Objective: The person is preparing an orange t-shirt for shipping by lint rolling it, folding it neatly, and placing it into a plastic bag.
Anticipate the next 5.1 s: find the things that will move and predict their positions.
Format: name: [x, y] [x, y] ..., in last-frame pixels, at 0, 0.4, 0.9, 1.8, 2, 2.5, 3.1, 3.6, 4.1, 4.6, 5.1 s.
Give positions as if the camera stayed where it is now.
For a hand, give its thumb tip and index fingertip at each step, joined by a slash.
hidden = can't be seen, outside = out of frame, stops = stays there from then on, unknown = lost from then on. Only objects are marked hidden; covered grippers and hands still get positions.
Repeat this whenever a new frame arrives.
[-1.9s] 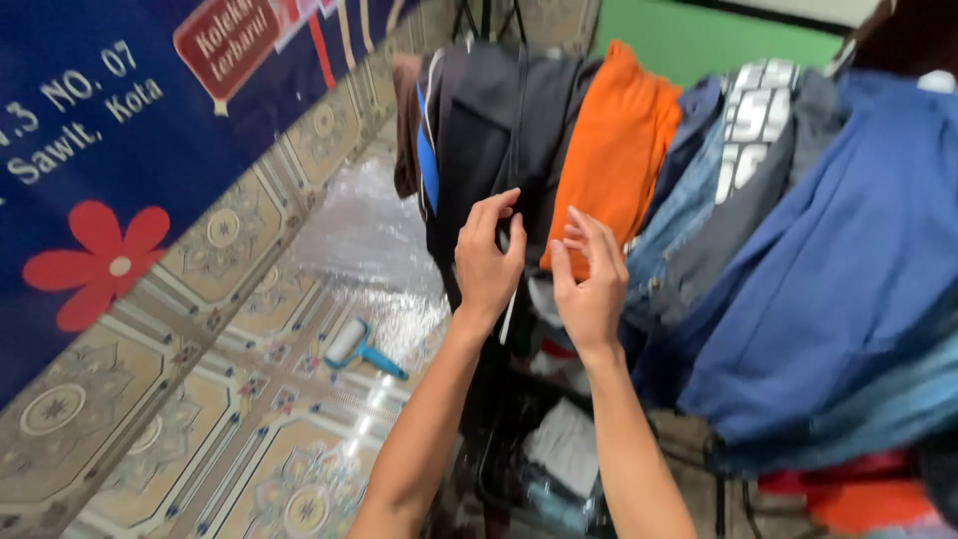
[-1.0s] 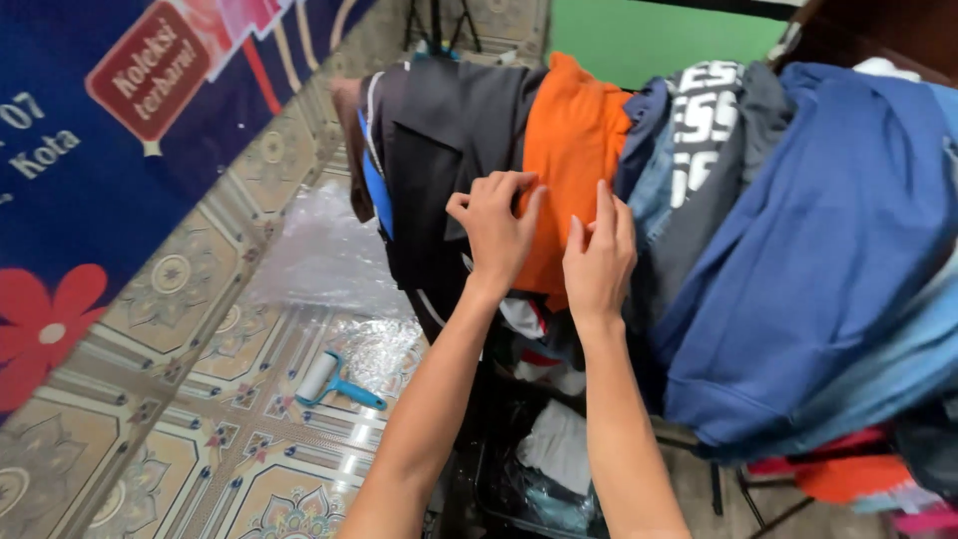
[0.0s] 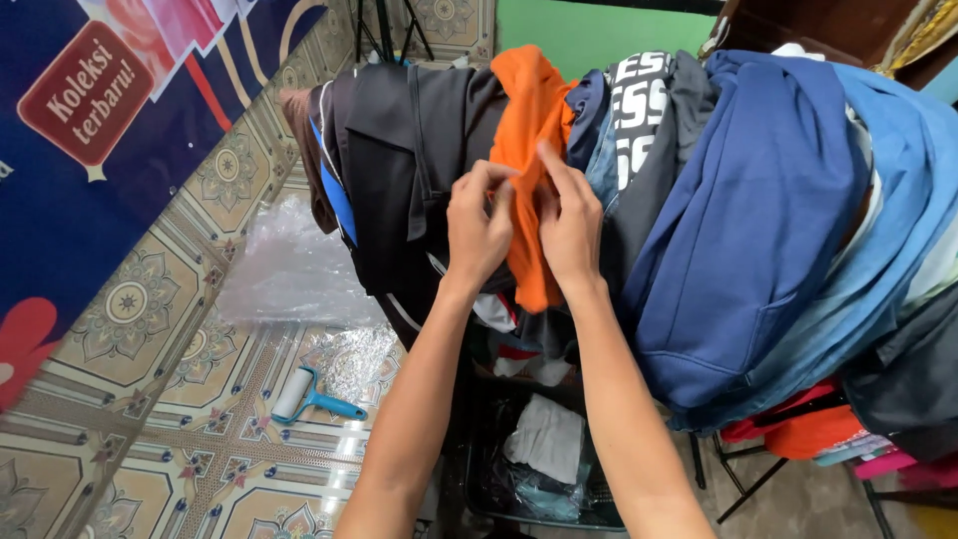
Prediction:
orange t-shirt: [528, 157] [525, 169] [516, 201] [287, 508] outside outside outside outside outside outside outside
left hand: [509, 183]/[520, 177] [513, 188]/[491, 157] [496, 255]/[479, 198] [273, 489]/[278, 472] outside outside outside outside outside outside outside
right hand: [547, 185]/[540, 144] [551, 198]/[534, 157] [541, 239]/[512, 223] [318, 438]/[324, 413] [331, 492]/[338, 487] outside [338, 521]/[314, 530] [321, 506]/[298, 498] outside outside outside

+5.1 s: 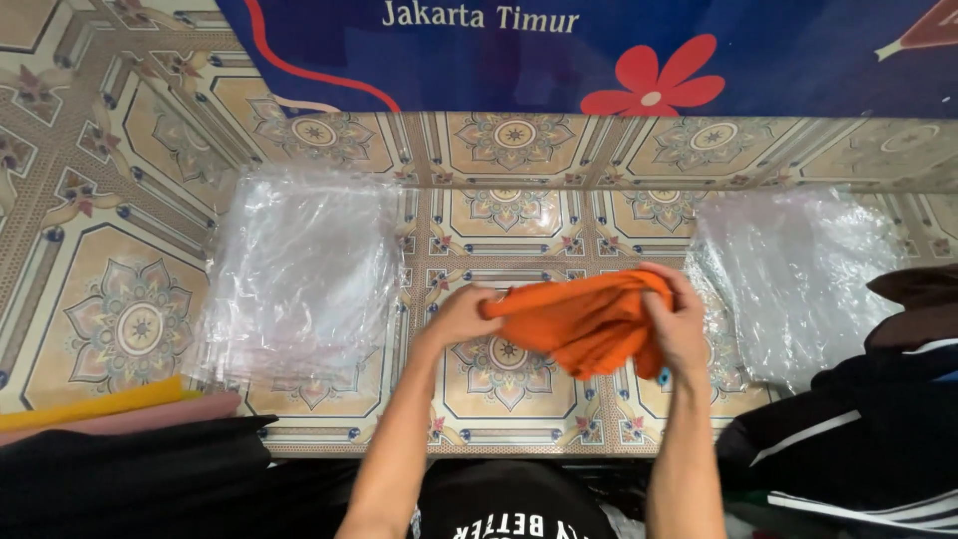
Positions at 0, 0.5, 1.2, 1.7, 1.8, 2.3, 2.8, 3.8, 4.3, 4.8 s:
orange t-shirt: [584, 319] [562, 341] [560, 336] [527, 355] [500, 351] [518, 343] [525, 333] [513, 362] [511, 308] [504, 314]
blue-handled lint roller: [663, 376] [663, 376] [663, 376] [663, 376] [663, 376] [663, 376] [663, 376] [663, 376] [663, 376] [664, 323]
left hand: [504, 323]/[500, 307] [556, 338]/[559, 292] [566, 324]/[568, 319] [468, 340]/[478, 326] [479, 333]/[485, 314] [511, 306]/[517, 321] [517, 281]/[520, 292] [458, 367]/[468, 326] [448, 242]/[433, 217] [498, 365]/[497, 340]
right hand: [640, 297]/[639, 263] [584, 325]/[576, 311] [606, 274]/[600, 267] [624, 298]/[624, 283] [574, 311]/[577, 287] [553, 304]/[539, 286] [549, 343]/[553, 318] [636, 365]/[617, 355] [639, 259]/[647, 228] [654, 351]/[669, 344]

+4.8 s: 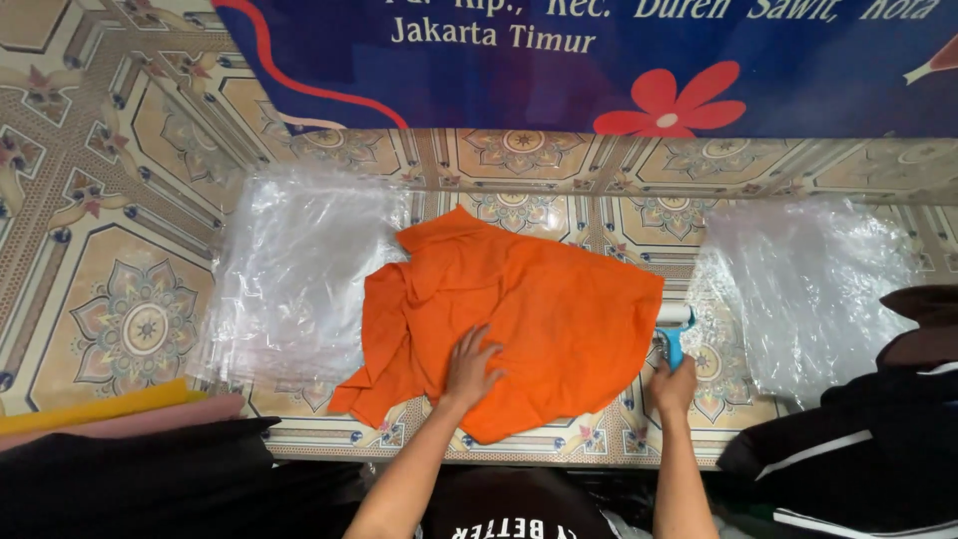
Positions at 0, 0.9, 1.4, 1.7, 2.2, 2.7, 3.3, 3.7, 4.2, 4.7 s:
orange t-shirt: [509, 322] [507, 324] [532, 322] [531, 328] [532, 334] [535, 335] [531, 330] stops
blue-handled lint roller: [672, 332] [590, 347] [619, 323] [632, 324] [571, 291] [641, 280] [594, 277] [644, 230] [618, 241] [594, 259]
left hand: [502, 373]/[501, 348] [421, 265]/[419, 265] [462, 337]/[456, 331] [423, 352]/[423, 350] [502, 347]/[490, 313] [474, 311]/[462, 295] [434, 230]/[426, 220] [532, 320]/[519, 290] [527, 336]/[505, 303] [524, 342]/[505, 306]
right hand: [661, 360]/[676, 353] [603, 359]/[621, 338] [624, 344]/[637, 331] [637, 348]/[651, 337] [576, 308]/[589, 289] [644, 312]/[655, 306] [596, 329]/[606, 320] [638, 284]/[641, 263] [613, 281]/[612, 254] [591, 323]/[590, 273]

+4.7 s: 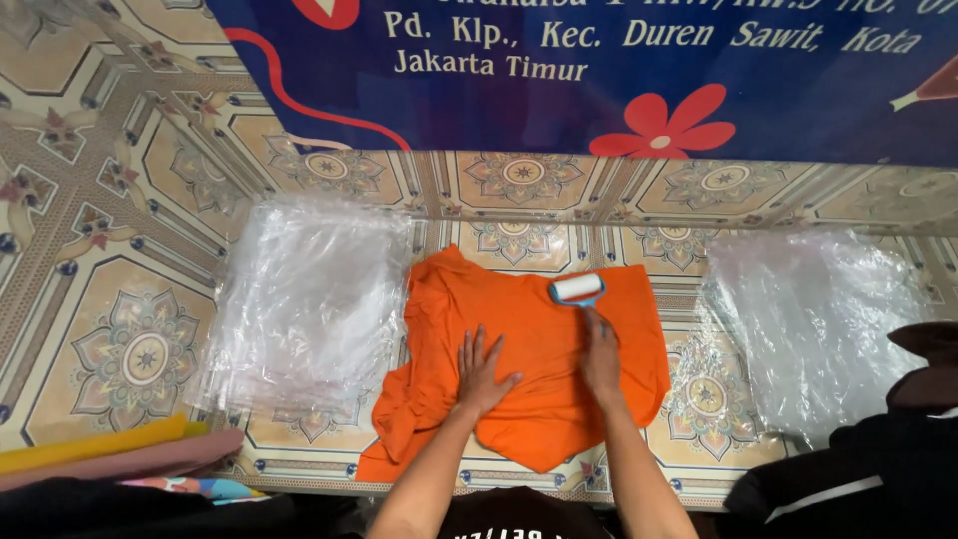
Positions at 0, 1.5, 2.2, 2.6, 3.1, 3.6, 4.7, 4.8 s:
orange t-shirt: [528, 359] [528, 359] [528, 359] [528, 359] [528, 359] [528, 359] [528, 359] [519, 333]
blue-handled lint roller: [582, 299] [532, 309] [434, 303] [489, 307] [500, 299] [616, 325] [628, 295] [627, 293]
left hand: [523, 373]/[503, 336] [466, 365]/[455, 339] [449, 360]/[445, 358] [459, 357]/[457, 338] [462, 357]/[458, 332] [505, 347]/[500, 315] [570, 397]/[556, 379] [566, 418]/[566, 389]
right hand: [590, 354]/[588, 303] [562, 361]/[544, 312] [472, 328]/[441, 307] [498, 325]/[488, 303] [537, 318]/[514, 295] [627, 356]/[635, 344] [629, 321]/[634, 298] [622, 318]/[628, 294]

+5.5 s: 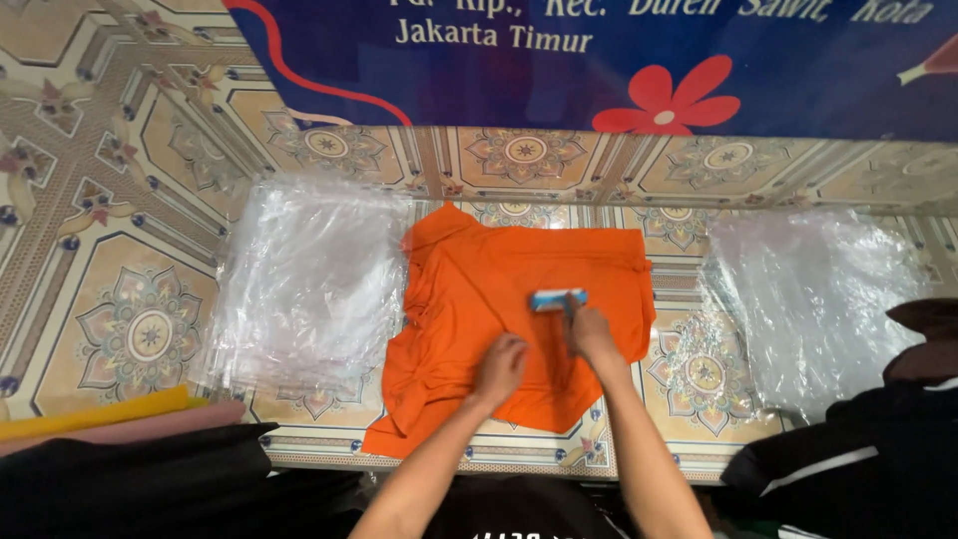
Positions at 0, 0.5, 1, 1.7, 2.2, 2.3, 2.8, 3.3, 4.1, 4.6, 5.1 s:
orange t-shirt: [512, 319] [528, 322] [539, 314] [539, 314] [539, 314] [539, 314] [539, 314] [539, 314] [522, 303] [526, 296] [529, 301]
blue-handled lint roller: [564, 305] [587, 297] [547, 312] [479, 292] [451, 263] [449, 268] [456, 306] [586, 310] [688, 288] [652, 333] [679, 349]
left hand: [523, 357]/[528, 348] [481, 340]/[468, 305] [477, 336]/[460, 286] [483, 305]/[475, 328] [460, 291]/[459, 297] [452, 299]/[452, 303] [457, 339]/[449, 338] [498, 342]/[495, 314] [461, 312]/[453, 279] [533, 354]/[527, 353] [532, 358]/[532, 357]
right hand: [566, 319]/[567, 300] [602, 347]/[598, 302] [568, 336]/[551, 311] [508, 329]/[492, 292] [571, 340]/[575, 318] [577, 346]/[587, 323] [552, 343]/[553, 334] [577, 339]/[586, 331] [661, 304]/[673, 304] [622, 355]/[643, 348] [676, 382]/[693, 365]

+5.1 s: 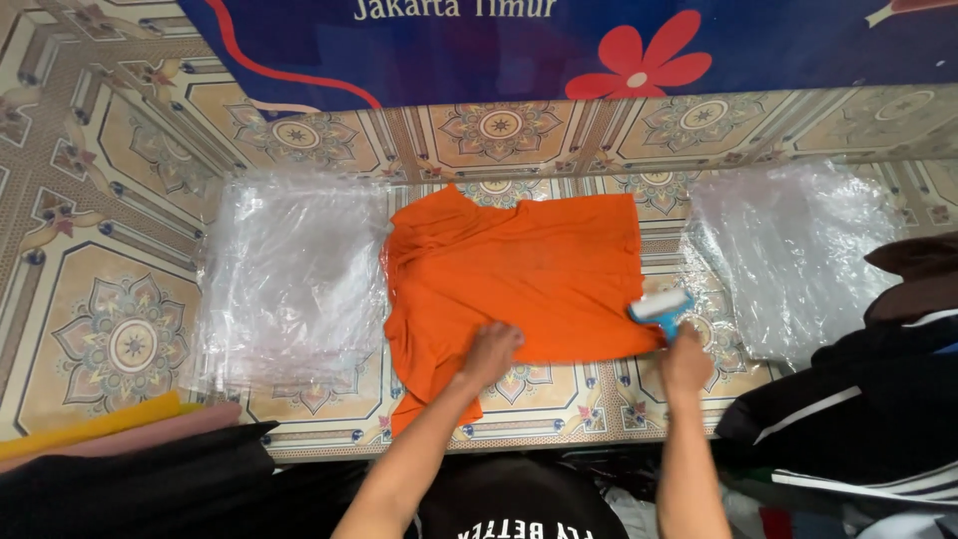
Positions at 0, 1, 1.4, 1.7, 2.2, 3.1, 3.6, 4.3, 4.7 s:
blue-handled lint roller: [665, 317] [624, 333] [599, 302] [565, 302] [506, 299] [588, 293] [527, 298] [484, 325] [455, 285]
left hand: [521, 341]/[520, 340] [494, 356]/[493, 327] [492, 360]/[492, 329] [495, 362]/[494, 330] [464, 347]/[458, 315] [461, 310]/[454, 279] [459, 353]/[446, 316] [496, 331]/[494, 334] [456, 304]/[452, 305]
right hand: [665, 350]/[680, 333] [633, 332]/[635, 323] [606, 311]/[611, 301] [570, 317]/[576, 307] [522, 316]/[517, 297] [610, 309]/[603, 290] [555, 317]/[537, 296] [508, 361]/[498, 336] [542, 345]/[545, 315]

